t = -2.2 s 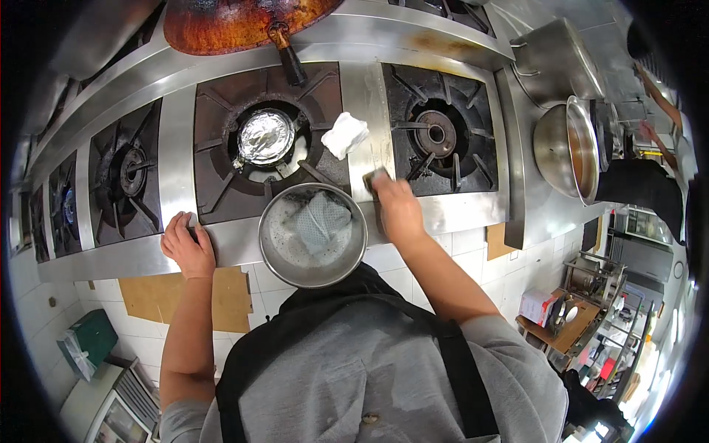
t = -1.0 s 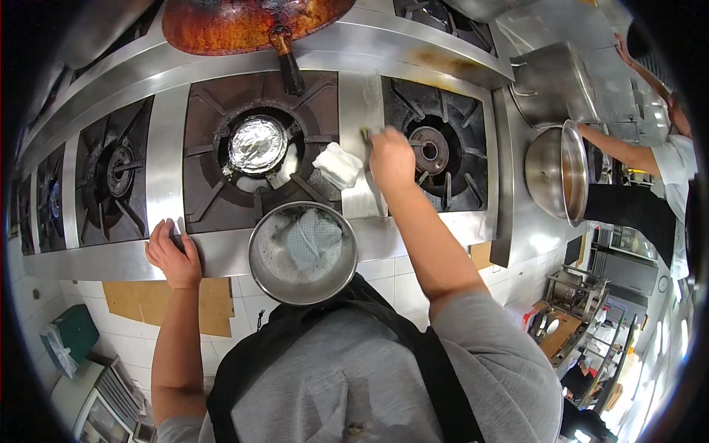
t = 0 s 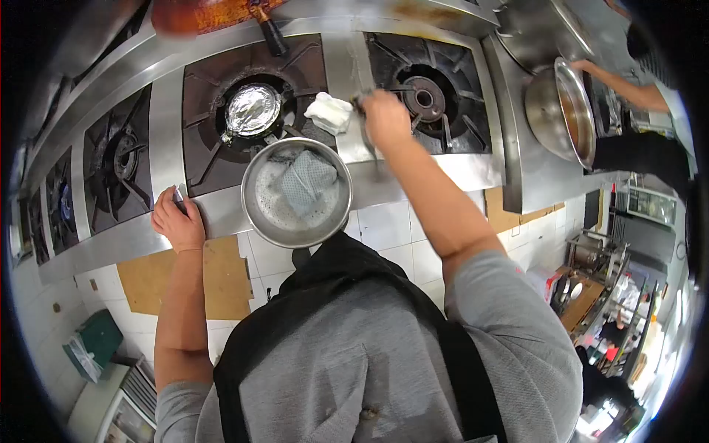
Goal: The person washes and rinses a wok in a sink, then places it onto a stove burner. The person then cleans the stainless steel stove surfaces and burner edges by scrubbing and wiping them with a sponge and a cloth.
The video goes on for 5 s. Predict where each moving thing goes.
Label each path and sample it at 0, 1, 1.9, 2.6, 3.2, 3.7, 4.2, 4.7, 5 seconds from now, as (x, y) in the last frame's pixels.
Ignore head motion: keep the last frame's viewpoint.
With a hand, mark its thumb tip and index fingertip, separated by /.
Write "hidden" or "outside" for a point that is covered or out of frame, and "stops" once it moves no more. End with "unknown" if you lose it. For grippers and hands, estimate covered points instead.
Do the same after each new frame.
green and yellow sponge: (360, 102) (457, 157) (463, 168) (495, 130) (485, 94) (482, 82) (484, 90) (481, 76) (481, 78)
left hand: (185, 196)/(171, 184) (187, 196)/(174, 186) (186, 195)/(169, 184) (195, 200)/(174, 201) (196, 196)/(183, 181) (193, 198)/(176, 186) stops
right hand: (371, 107)/(370, 106) (457, 164)/(457, 162) (468, 168)/(467, 164) (498, 134)/(495, 133) (491, 100)/(488, 98) (489, 83)/(485, 82) (492, 95)/(488, 91) (488, 80)/(485, 79) (486, 81)/(483, 81)

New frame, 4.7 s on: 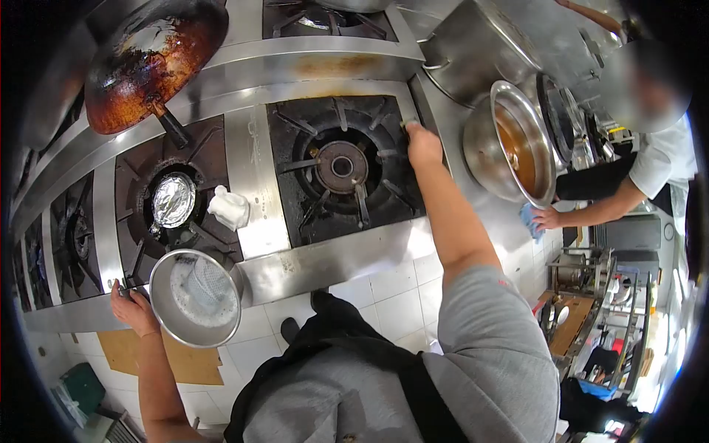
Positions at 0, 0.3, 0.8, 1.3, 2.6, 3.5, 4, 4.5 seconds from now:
green and yellow sponge: (407, 126) (406, 128) (392, 87) (331, 85) (168, 315) (290, 105) (354, 45) (373, 48)
right hand: (414, 130)/(412, 129) (413, 131)/(410, 131) (402, 88)/(394, 86) (347, 83)/(336, 82) (177, 308)/(167, 304) (323, 48)/(321, 46) (359, 45)/(358, 42) (393, 48)/(389, 45)

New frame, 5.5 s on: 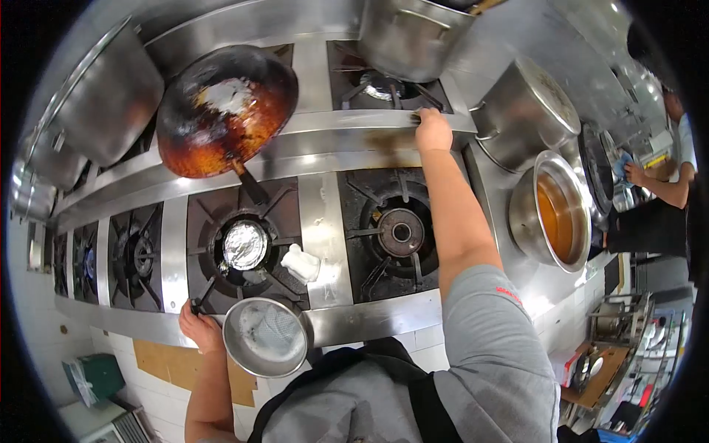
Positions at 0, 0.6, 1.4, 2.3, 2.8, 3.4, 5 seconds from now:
green and yellow sponge: (418, 117) (413, 119) (408, 122) (351, 121) (301, 121) (413, 119) hidden
small steel pot of soapy water: (267, 337) (267, 337) (267, 337) (164, 243) (163, 233) stops
left hand: (200, 314)/(187, 298) (199, 314)/(186, 297) (203, 317)/(198, 313) (137, 253)/(137, 256) (141, 244)/(142, 249) (157, 281)/(150, 280) (182, 283)/(171, 275)
right hand: (414, 119)/(410, 111) (372, 116)/(371, 115) (408, 122)/(403, 115) (359, 119)/(359, 117) (310, 130)/(311, 127) (427, 124)/(425, 119) (327, 130)/(354, 135)

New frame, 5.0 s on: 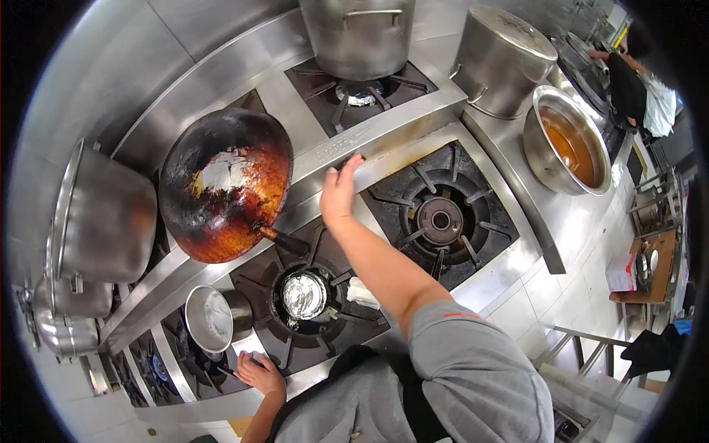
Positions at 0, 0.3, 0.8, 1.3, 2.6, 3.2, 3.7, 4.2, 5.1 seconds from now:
green and yellow sponge: hidden hidden hidden hidden hidden hidden (459, 106) (428, 120) (458, 105)
right hand: (334, 160)/(359, 152) (367, 138)/(388, 142) (336, 161)/(367, 153) (387, 124)/(413, 130) (404, 104)/(438, 109) (421, 103)/(446, 113) (452, 101)/(457, 112) (425, 106)/(437, 119) (449, 96)/(467, 98)

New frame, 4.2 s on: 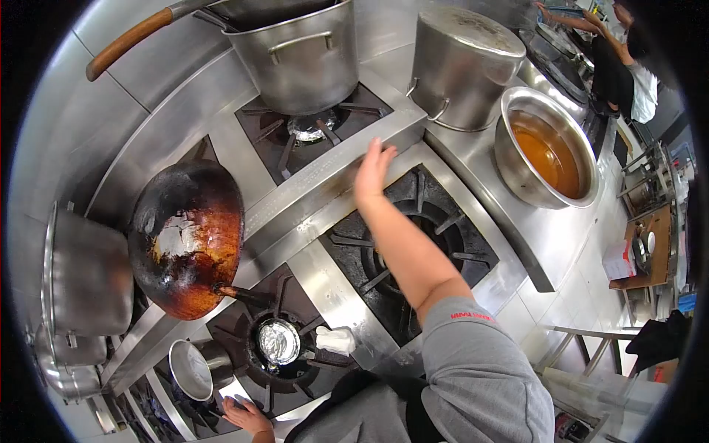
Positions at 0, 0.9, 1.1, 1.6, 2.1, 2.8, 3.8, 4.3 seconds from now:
green and yellow sponge: (383, 148) (415, 126) (410, 130) (397, 140) (372, 155) (334, 181) (387, 147) (373, 157)
right hand: (376, 135)/(395, 145) (404, 118)/(426, 116) (421, 114)/(422, 124) (387, 125)/(403, 139) (301, 184)/(340, 178) (292, 186)/(335, 175) (366, 136)/(394, 142) (338, 156)/(375, 153)

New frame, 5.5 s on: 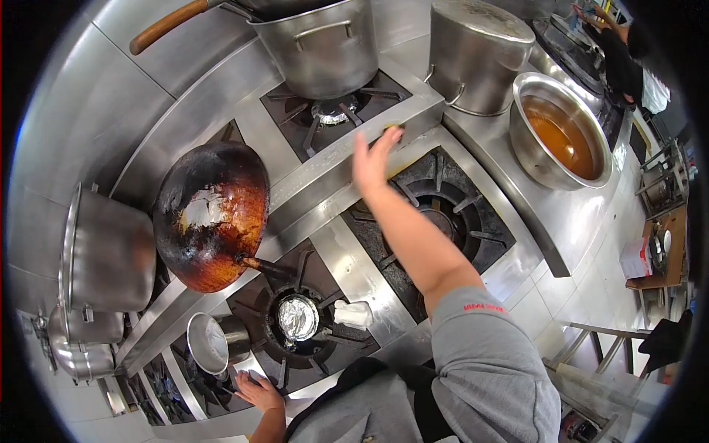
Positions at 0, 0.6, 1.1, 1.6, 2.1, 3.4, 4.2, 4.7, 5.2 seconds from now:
green and yellow sponge: (394, 132) (432, 117) (399, 145) (373, 189) (371, 153) hidden (351, 197) (394, 142) (341, 180)
right hand: (358, 133)/(396, 128) (412, 103)/(432, 112) (410, 144)/(418, 135) (381, 189)/(389, 179) (373, 156)/(379, 145) (201, 351)/(200, 349) (350, 200)/(352, 186) (366, 153)/(376, 147) (332, 186)/(349, 171)

